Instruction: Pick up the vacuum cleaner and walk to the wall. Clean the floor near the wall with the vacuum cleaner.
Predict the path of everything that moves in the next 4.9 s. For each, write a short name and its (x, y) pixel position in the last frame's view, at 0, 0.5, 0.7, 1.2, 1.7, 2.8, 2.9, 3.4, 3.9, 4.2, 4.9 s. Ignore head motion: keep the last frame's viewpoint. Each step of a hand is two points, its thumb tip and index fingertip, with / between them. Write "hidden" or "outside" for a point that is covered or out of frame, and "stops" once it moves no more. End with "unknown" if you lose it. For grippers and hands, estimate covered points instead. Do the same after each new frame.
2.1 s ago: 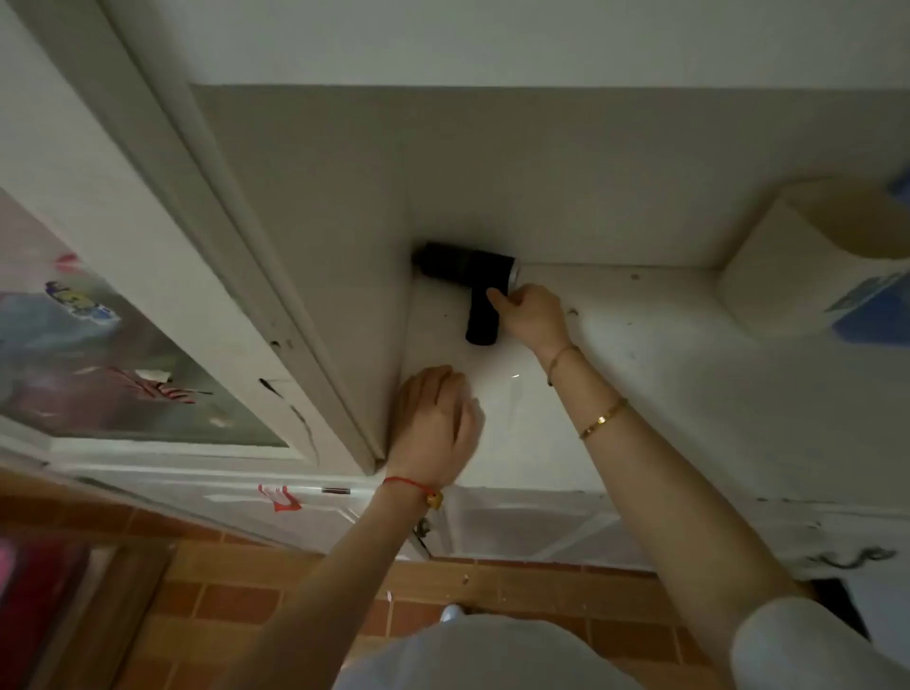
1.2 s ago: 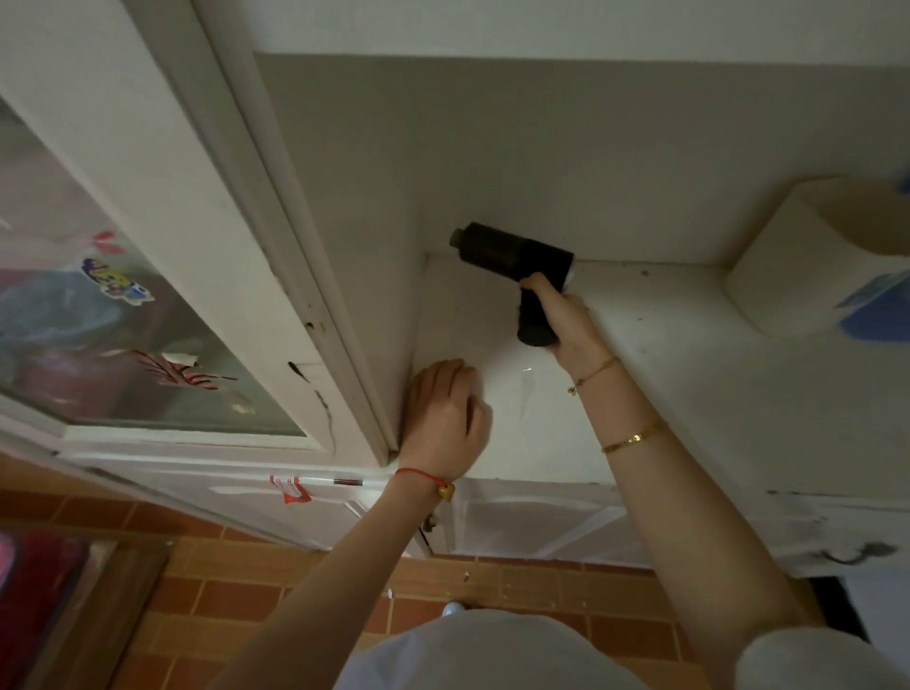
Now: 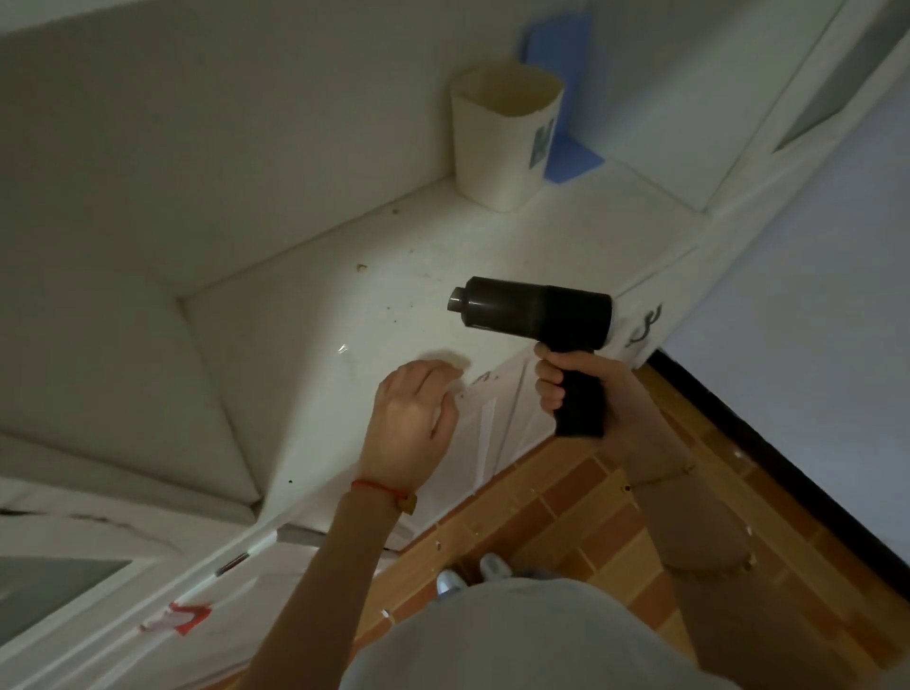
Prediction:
black handheld vacuum cleaner: (552, 317) (741, 375) (851, 393) outside outside (839, 350) (806, 360) (710, 406) (685, 395) (678, 392) (660, 375)
left hand: (447, 394)/(456, 375) (589, 390)/(600, 380) (676, 386)/(673, 373) (806, 366)/(799, 363) (826, 295)/(835, 293) (751, 332)/(744, 336) (731, 348)/(722, 350) (640, 404)/(646, 399) (624, 415)/(629, 406) stops
right hand: (546, 360)/(544, 358) (713, 414)/(715, 409) (824, 423)/(812, 421) outside outside (824, 349)/(821, 358) (794, 357)/(791, 368) (703, 404)/(704, 412) (678, 395)/(680, 400) (671, 392)/(676, 395) (653, 376)/(660, 376)

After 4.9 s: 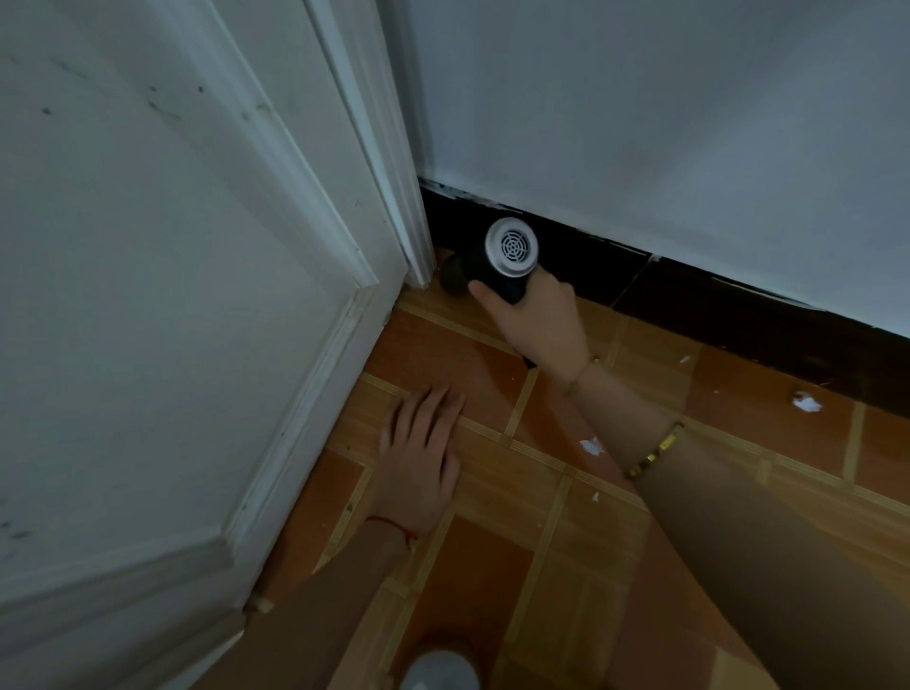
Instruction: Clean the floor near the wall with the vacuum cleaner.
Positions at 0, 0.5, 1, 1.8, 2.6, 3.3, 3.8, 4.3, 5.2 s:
black handheld vacuum cleaner: (493, 265) (490, 269) (463, 302) (662, 356) (622, 357) (676, 453) (638, 515) (736, 438) (807, 389)
left hand: (448, 444)/(457, 396) (450, 442)/(456, 396) (418, 471)/(427, 429) (479, 461)/(482, 420) (480, 459)/(482, 417) (481, 463)/(482, 419) (509, 443)/(518, 404) (533, 427)/(540, 387) (552, 435)/(555, 392)
right hand: (471, 279)/(499, 264) (471, 289)/(494, 274) (441, 322)/(467, 320) (638, 375)/(658, 386) (597, 375)/(622, 377) (655, 473)/(694, 490) (627, 547)/(637, 521) (704, 455)/(740, 435) (773, 398)/(798, 402)

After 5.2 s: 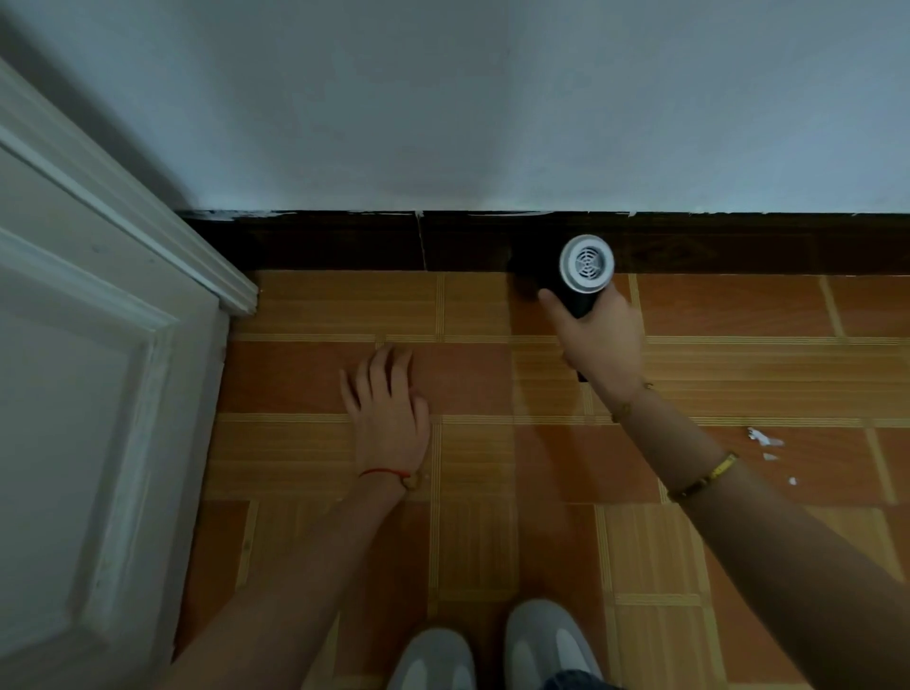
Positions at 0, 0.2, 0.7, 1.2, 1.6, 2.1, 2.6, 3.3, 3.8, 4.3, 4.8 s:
black handheld vacuum cleaner: (567, 272) (523, 278) (637, 280) (648, 288) (589, 299) (625, 319) (655, 328) (686, 288) (753, 288) (790, 318) (811, 376)
left hand: (411, 392)/(403, 356) (412, 392)/(402, 355) (460, 382)/(454, 348) (480, 385)/(473, 347) (480, 384)/(473, 348) (480, 388)/(473, 349) (533, 386)/(530, 352) (542, 396)/(536, 355) (607, 402)/(586, 363) stops
right hand: (541, 287)/(574, 285) (501, 295)/(529, 287) (610, 295)/(639, 296) (622, 305)/(643, 324) (569, 319)/(590, 314) (607, 340)/(625, 345) (639, 350)/(661, 341) (680, 310)/(682, 282) (744, 313)/(749, 286) (774, 343)/(786, 338) (802, 405)/(819, 397)

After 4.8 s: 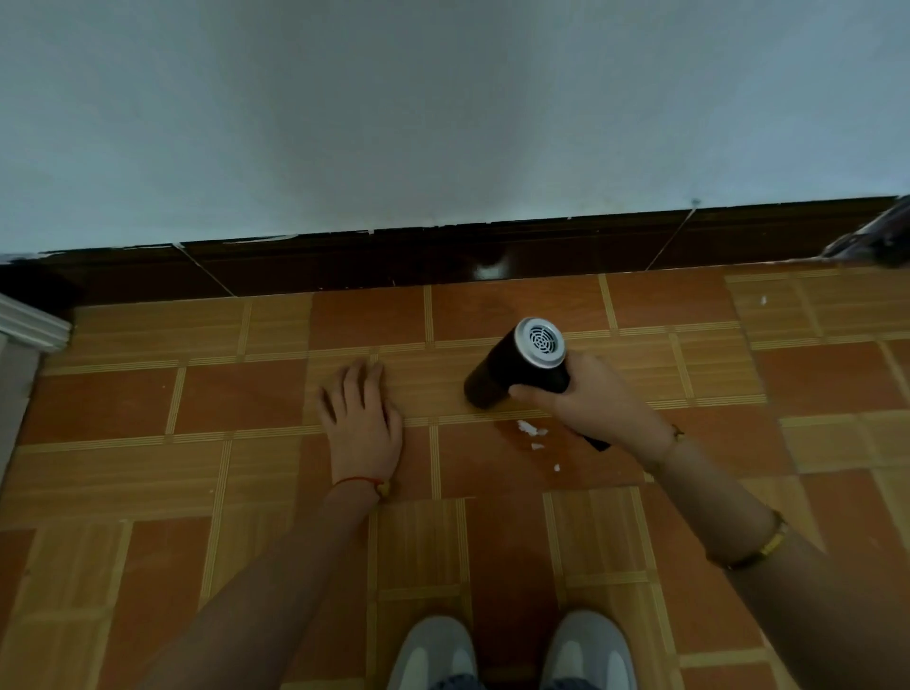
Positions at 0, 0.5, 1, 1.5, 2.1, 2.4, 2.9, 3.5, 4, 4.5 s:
black handheld vacuum cleaner: (519, 363) (577, 365) (578, 406) (593, 416) (512, 344) (523, 299) (493, 282) (460, 274) (514, 273) (560, 276)
left hand: (386, 403)/(374, 371) (438, 410)/(427, 373) (438, 410)/(426, 374) (438, 409)/(425, 374) (417, 405)/(405, 371) stops
right hand: (512, 390)/(529, 381) (564, 389)/(584, 374) (575, 431)/(600, 427) (587, 443)/(603, 431) (502, 369)/(513, 356) (505, 317)/(529, 304) (472, 300)/(495, 286) (440, 294)/(464, 275) (490, 292)/(517, 286) (536, 293)/(568, 277)

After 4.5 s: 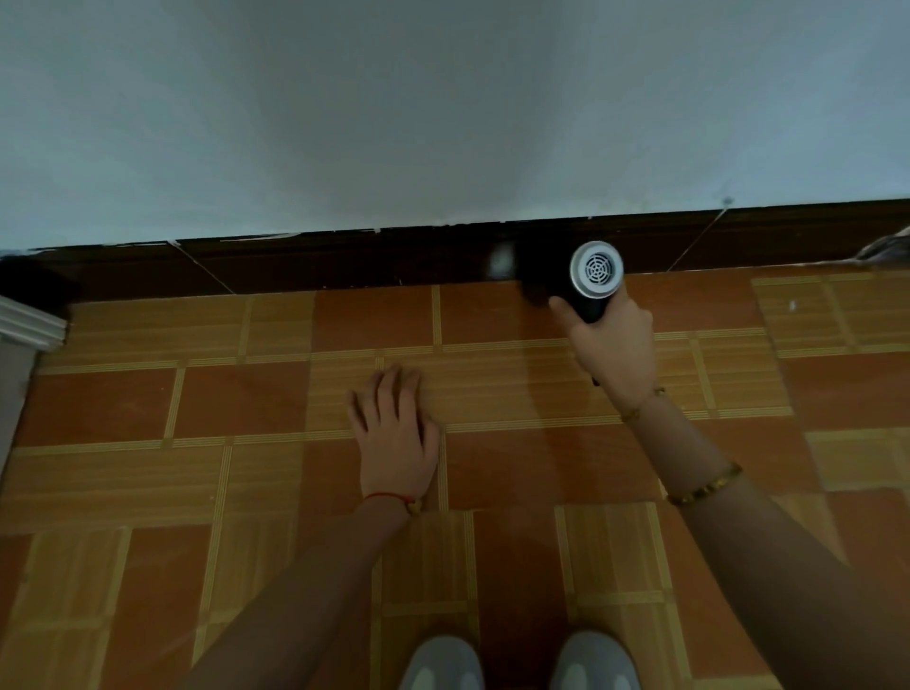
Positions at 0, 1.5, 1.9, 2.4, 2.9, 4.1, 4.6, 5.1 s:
black handheld vacuum cleaner: (577, 280) (559, 290) (603, 289) (614, 294) (632, 284) (723, 279) (752, 270) (767, 280)
left hand: (423, 414)/(413, 376) (424, 414)/(412, 376) (454, 405)/(449, 372) (529, 394)/(527, 362) (524, 403)/(520, 363) (600, 393)/(585, 353) (616, 380)/(599, 347) (618, 382)/(603, 347)
right hand: (552, 298)/(586, 281) (538, 311)/(562, 306) (579, 309)/(613, 297) (595, 313)/(619, 310) (619, 306)/(638, 288) (712, 299)/(723, 281) (736, 288)/(751, 270) (747, 306)/(763, 312)

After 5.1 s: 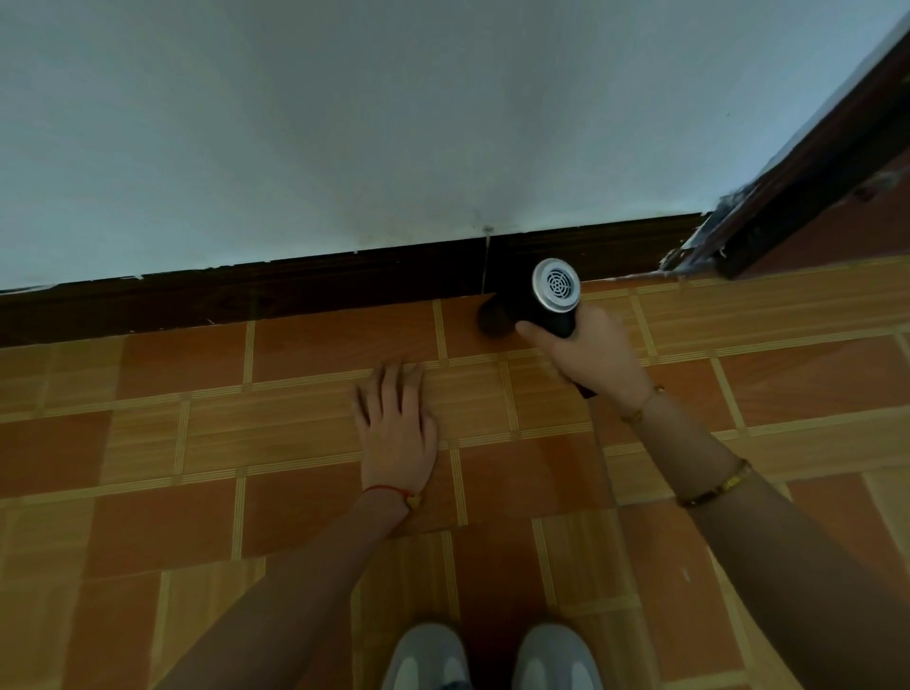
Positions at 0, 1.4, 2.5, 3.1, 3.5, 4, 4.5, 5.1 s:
black handheld vacuum cleaner: (536, 300) (646, 296) (585, 296) (673, 280) (636, 280) (634, 298) (634, 354) (691, 322)
left hand: (423, 407)/(415, 371) (424, 408)/(414, 373) (445, 398)/(439, 364) (492, 391)/(488, 356) (494, 392)/(488, 356) (493, 388)/(489, 355) (494, 392)/(489, 357) (537, 391)/(532, 357)
right hand: (519, 327)/(538, 331) (620, 310)/(648, 317) (563, 317)/(587, 324) (647, 293)/(675, 299) (615, 298)/(640, 292) (611, 317)/(635, 318) (619, 381)/(638, 361) (671, 339)/(693, 340)

